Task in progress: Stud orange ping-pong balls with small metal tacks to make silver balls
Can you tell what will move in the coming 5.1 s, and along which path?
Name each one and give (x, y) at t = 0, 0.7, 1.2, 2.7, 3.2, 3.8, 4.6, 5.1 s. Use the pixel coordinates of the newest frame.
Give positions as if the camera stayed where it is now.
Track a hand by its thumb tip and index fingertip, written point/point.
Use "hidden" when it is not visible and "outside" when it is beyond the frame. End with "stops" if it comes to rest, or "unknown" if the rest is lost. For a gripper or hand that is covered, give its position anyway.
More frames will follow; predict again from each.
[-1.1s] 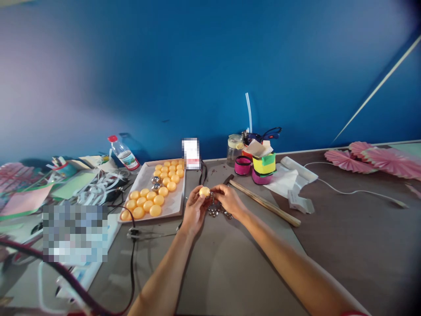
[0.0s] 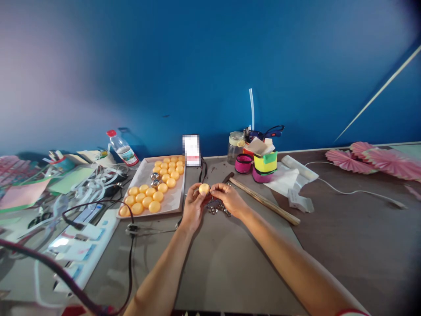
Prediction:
right hand: (211, 193)/(211, 192) (212, 193)/(212, 193) (213, 193)/(213, 193) (219, 197)/(217, 199) (215, 190)/(216, 191) (211, 192)/(211, 192) (212, 194)/(212, 195) (211, 194)/(213, 195)

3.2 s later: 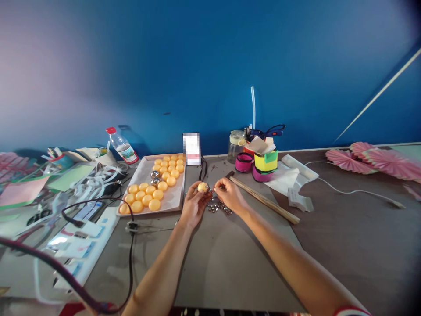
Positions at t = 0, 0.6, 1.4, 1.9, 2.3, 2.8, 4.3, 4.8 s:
right hand: (215, 189)/(217, 190) (212, 190)/(211, 191) (212, 192)/(212, 193) (211, 192)/(213, 194) (213, 188)/(213, 191) (223, 196)/(219, 198) (210, 192)/(210, 193) (209, 192)/(214, 194)

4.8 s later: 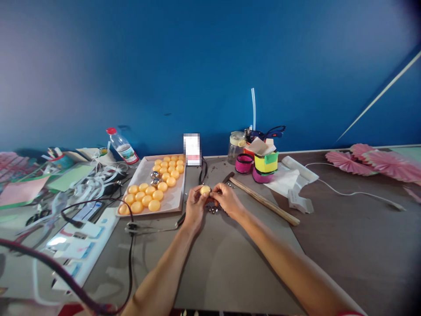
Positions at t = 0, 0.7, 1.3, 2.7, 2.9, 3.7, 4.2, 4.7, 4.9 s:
right hand: (209, 193)/(214, 195) (225, 194)/(222, 196) (217, 184)/(217, 186) (213, 192)/(214, 192) (212, 193)/(214, 193) (224, 190)/(221, 192) (213, 191)/(211, 189) stops

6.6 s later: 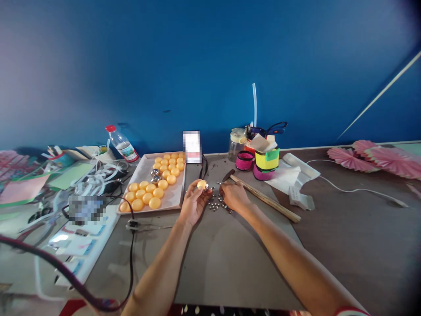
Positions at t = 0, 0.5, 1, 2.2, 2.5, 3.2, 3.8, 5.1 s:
right hand: (225, 191)/(222, 194) (218, 180)/(219, 183) (213, 187)/(214, 187) (213, 190)/(214, 191) (214, 185)/(217, 185) (225, 189)/(221, 191) (220, 181)/(221, 180) (213, 186)/(214, 185)

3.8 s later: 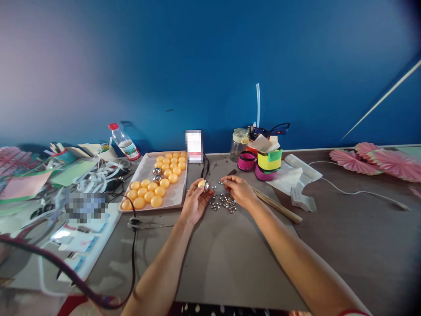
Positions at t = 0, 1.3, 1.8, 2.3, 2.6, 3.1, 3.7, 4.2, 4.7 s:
right hand: (222, 181)/(223, 180) (216, 186)/(216, 184) (214, 188)/(214, 189) (215, 189)/(216, 188) (214, 188)/(218, 187) (226, 193)/(222, 190) (223, 194)/(221, 195) (221, 187)/(217, 186) (218, 185)/(217, 186)

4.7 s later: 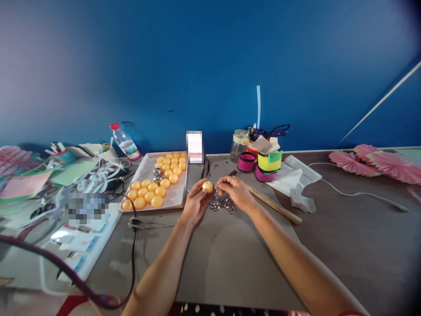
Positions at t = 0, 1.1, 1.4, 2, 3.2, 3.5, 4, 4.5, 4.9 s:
orange ping-pong ball partly studded with tacks: (208, 187) (209, 188) (209, 189) (210, 188) (203, 185) (199, 188) (199, 187) (196, 190) (195, 188)
hammer with wooden handle: (264, 197) (264, 197) (264, 197) (264, 197) (264, 197) (264, 197) (240, 187) (230, 202) (230, 201)
left hand: (207, 189)/(206, 180) (208, 191)/(208, 182) (209, 191)/(209, 182) (210, 191)/(209, 182) (204, 187)/(203, 180) (195, 183)/(201, 181) (193, 181)/(200, 183) (191, 181)/(197, 188) (187, 181)/(195, 187)
right hand: (219, 185)/(218, 186) (216, 188)/(215, 190) (216, 189)/(215, 190) (217, 186)/(217, 179) (219, 194)/(218, 198) (237, 184)/(239, 180) (226, 179)/(221, 175) (216, 190)/(211, 190) (216, 190)/(210, 189)

